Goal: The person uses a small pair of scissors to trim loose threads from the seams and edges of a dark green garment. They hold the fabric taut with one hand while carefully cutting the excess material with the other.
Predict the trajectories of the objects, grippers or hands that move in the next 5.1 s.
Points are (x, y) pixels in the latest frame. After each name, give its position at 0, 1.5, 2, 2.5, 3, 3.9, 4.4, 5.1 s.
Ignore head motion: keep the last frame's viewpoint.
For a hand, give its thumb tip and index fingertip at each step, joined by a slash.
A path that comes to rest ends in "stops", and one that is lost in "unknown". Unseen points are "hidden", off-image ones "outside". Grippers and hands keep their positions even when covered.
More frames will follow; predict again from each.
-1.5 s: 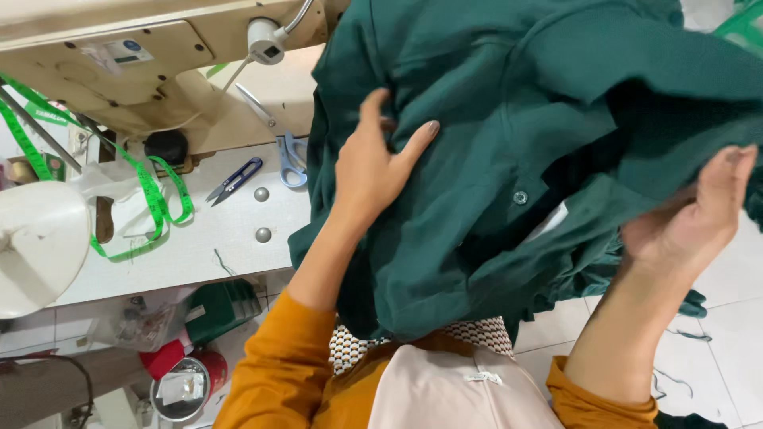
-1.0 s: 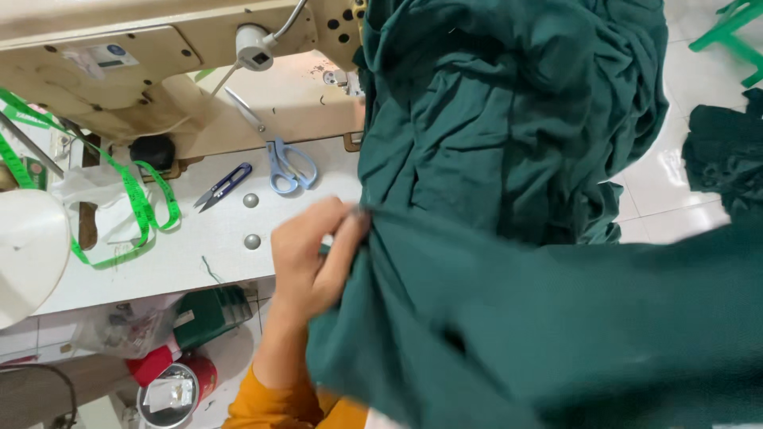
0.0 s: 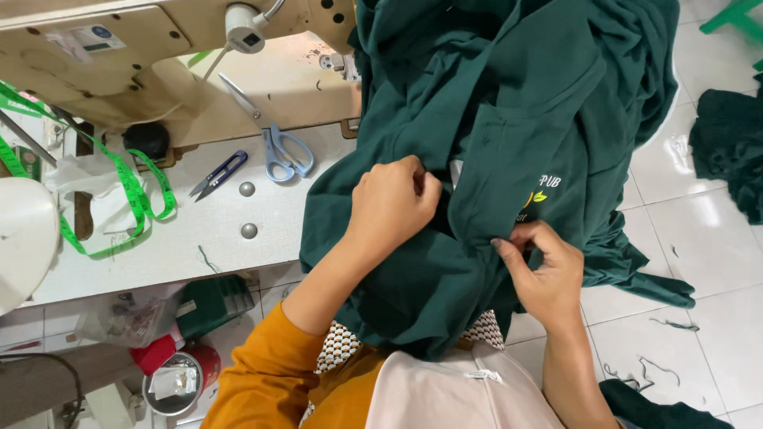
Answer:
dark green polo shirt: (489, 185) (465, 180) (455, 184) (464, 205) (482, 179) (476, 170) (471, 170) (470, 169)
small dark blue thread snips: (219, 174) (219, 174) (219, 174) (199, 225) (526, 206) (502, 200) (525, 204) (488, 203)
left hand: (427, 178)/(418, 191) (431, 189)/(424, 136) (412, 189)/(408, 144) (400, 207)/(397, 163) (497, 191)/(502, 167) (463, 162)/(465, 173) (423, 167)/(430, 182) (433, 176)/(439, 192)
right hand: (496, 239)/(507, 243) (440, 254)/(488, 175) (250, 226)/(232, 212) (208, 224)/(207, 222) (525, 208)/(518, 199) (491, 200)/(504, 208) (513, 203)/(515, 214) (475, 203)/(491, 203)

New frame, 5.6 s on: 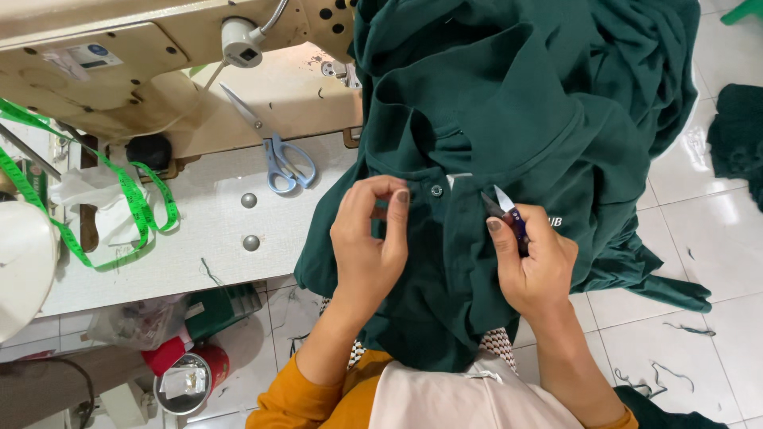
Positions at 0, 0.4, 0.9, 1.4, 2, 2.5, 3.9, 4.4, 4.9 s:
dark green polo shirt: (477, 179) (479, 179) (474, 179) (478, 177) (472, 181) (474, 183) (456, 191) stops
small dark blue thread snips: (510, 216) (525, 215) (507, 211) (506, 211) (482, 213) (489, 208) (494, 234) (474, 233) (481, 239)
left hand: (399, 188)/(406, 195) (452, 178)/(462, 167) (459, 176)/(463, 172) (457, 177)/(462, 175) (445, 185)/(449, 187) (434, 186)/(440, 193) (436, 235)/(416, 219) (438, 217)/(438, 219) (442, 216)/(442, 214)
right hand: (499, 219)/(503, 226) (513, 217)/(519, 227) (499, 211)/(504, 220) (495, 213)/(510, 221) (473, 214)/(493, 214) (483, 206)/(492, 214) (487, 235)/(494, 238) (476, 231)/(494, 235) (478, 235)/(498, 242)

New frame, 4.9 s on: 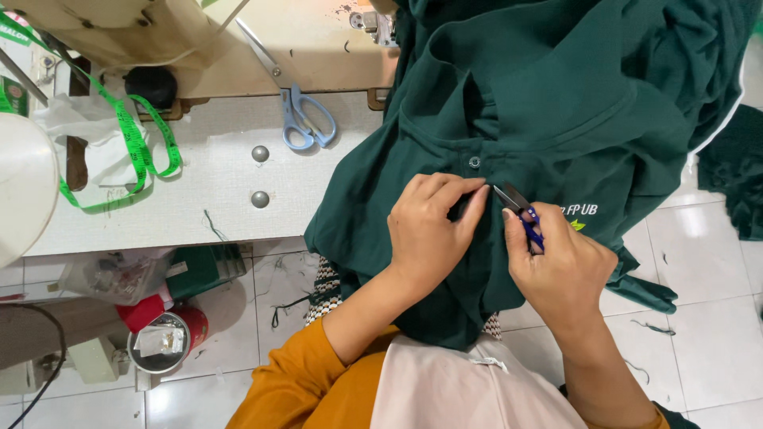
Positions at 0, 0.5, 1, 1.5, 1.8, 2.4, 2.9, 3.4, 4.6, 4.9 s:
small dark blue thread snips: (522, 212) (526, 212) (516, 219) (506, 210) (505, 207) (511, 271) (494, 274) (497, 270) (540, 284) (563, 280)
left hand: (480, 186)/(481, 183) (483, 205)/(473, 202) (465, 208)/(476, 207) (465, 215)/(475, 206) (463, 219)/(475, 208) (451, 244)/(460, 243) (451, 240)/(457, 237) (448, 246)/(455, 245) (384, 219)/(392, 219) (282, 208)/(289, 204)
right hand: (510, 211)/(529, 220) (514, 208)/(531, 218) (507, 219)/(523, 224) (494, 214)/(516, 215) (498, 210)/(514, 212) (499, 275)/(510, 279) (482, 276)/(499, 276) (490, 269)/(499, 271) (516, 279)/(531, 294) (562, 263)/(553, 276)

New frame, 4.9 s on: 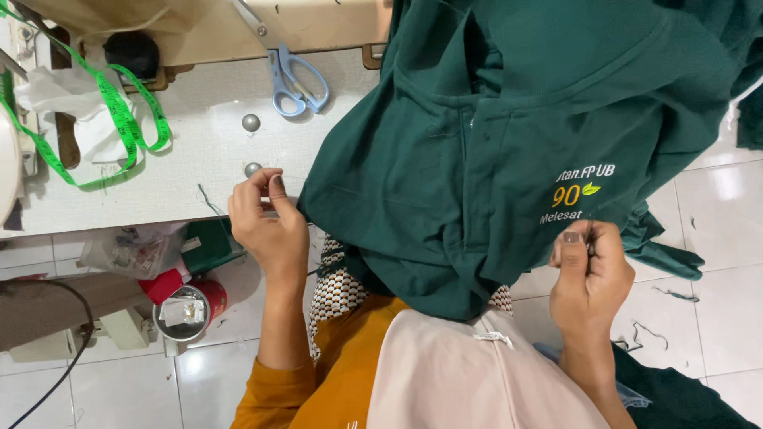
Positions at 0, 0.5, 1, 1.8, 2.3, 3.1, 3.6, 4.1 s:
dark green polo shirt: (501, 137) (502, 138) (492, 143) (478, 143) (478, 143) (498, 130) (498, 133) (512, 137)
small dark blue thread snips: (577, 248) (517, 233) (454, 294) (476, 307) (496, 214) (588, 136) (551, 99) (641, 202)
left hand: (272, 180)/(280, 176) (453, 237)/(452, 239) (400, 208)/(391, 178) (191, 331)/(177, 314) (293, 203)/(297, 194) (429, 132)/(431, 133) (521, 245)/(480, 219) (429, 175)/(427, 188)
right hand: (576, 229)/(566, 243) (482, 208)/(507, 218) (441, 275)/(432, 258) (438, 290)/(442, 298) (447, 186)/(468, 157) (533, 111)/(545, 122) (562, 87)/(520, 72) (658, 167)/(629, 164)

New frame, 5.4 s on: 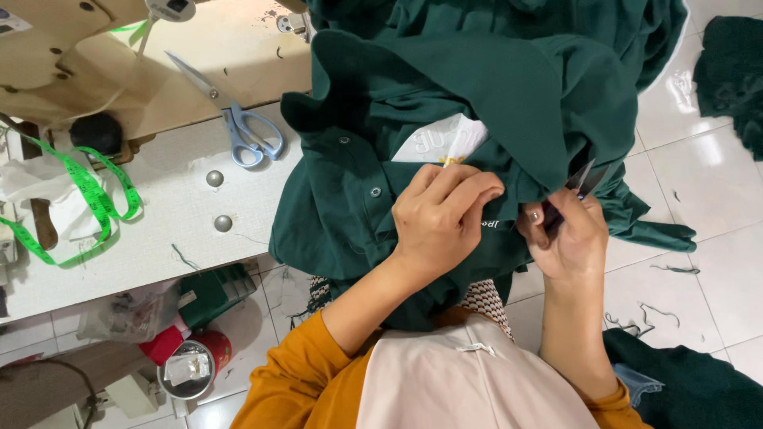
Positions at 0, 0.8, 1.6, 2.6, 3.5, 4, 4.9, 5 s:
small dark blue thread snips: (572, 193) (534, 233) (525, 222) (548, 259) (588, 286) (522, 241) (532, 263) (515, 317)
left hand: (492, 180)/(498, 180) (479, 203)/(485, 215) (490, 214)/(498, 221) (498, 213)/(511, 209) (458, 249)/(455, 267) (435, 269)/(441, 259) (452, 210)/(459, 213) (466, 218)/(471, 206)
right hand: (555, 185)/(536, 209) (512, 222)/(521, 225) (509, 213)/(523, 209) (508, 234)/(514, 237) (549, 272)/(556, 279) (533, 234)/(507, 222) (492, 263)/(497, 258) (489, 333)/(477, 314)

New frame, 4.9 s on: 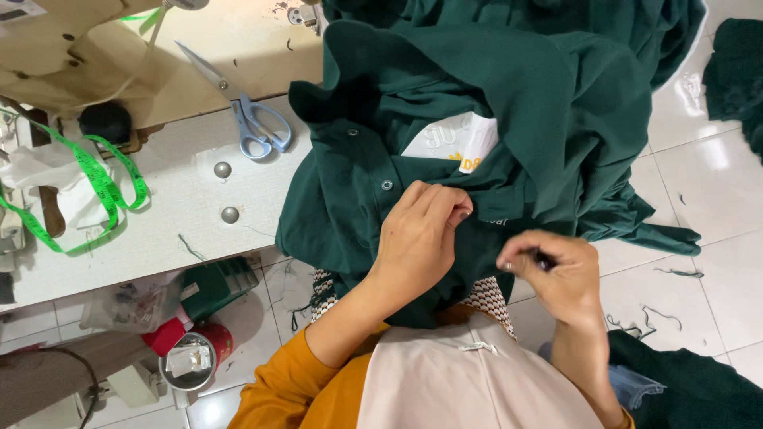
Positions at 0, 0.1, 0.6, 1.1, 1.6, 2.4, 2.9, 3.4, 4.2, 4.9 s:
dark green polo shirt: (471, 167) (473, 166) (474, 167) (472, 166) (470, 165) (471, 166) (471, 166) (466, 162) (459, 159) (457, 160)
small dark blue thread snips: (539, 260) (520, 313) (529, 231) (516, 236) (506, 234) (500, 238) (496, 231) (515, 215) (487, 218) (488, 220)
left hand: (460, 204)/(467, 208) (475, 213)/(481, 201) (484, 198)/(485, 199) (463, 201)/(468, 207) (466, 202)/(469, 209) (465, 202)/(468, 209) (467, 204)/(469, 213) (372, 189)/(380, 198) (422, 209)/(426, 208) (404, 203)/(420, 203)
right hand: (498, 259)/(503, 254) (494, 329)/(482, 309) (503, 220)/(507, 212) (495, 228)/(512, 233) (484, 230)/(497, 239) (484, 231)/(496, 235) (487, 223)/(495, 228) (495, 209)/(505, 212) (466, 215)/(468, 221) (468, 215)/(470, 221)

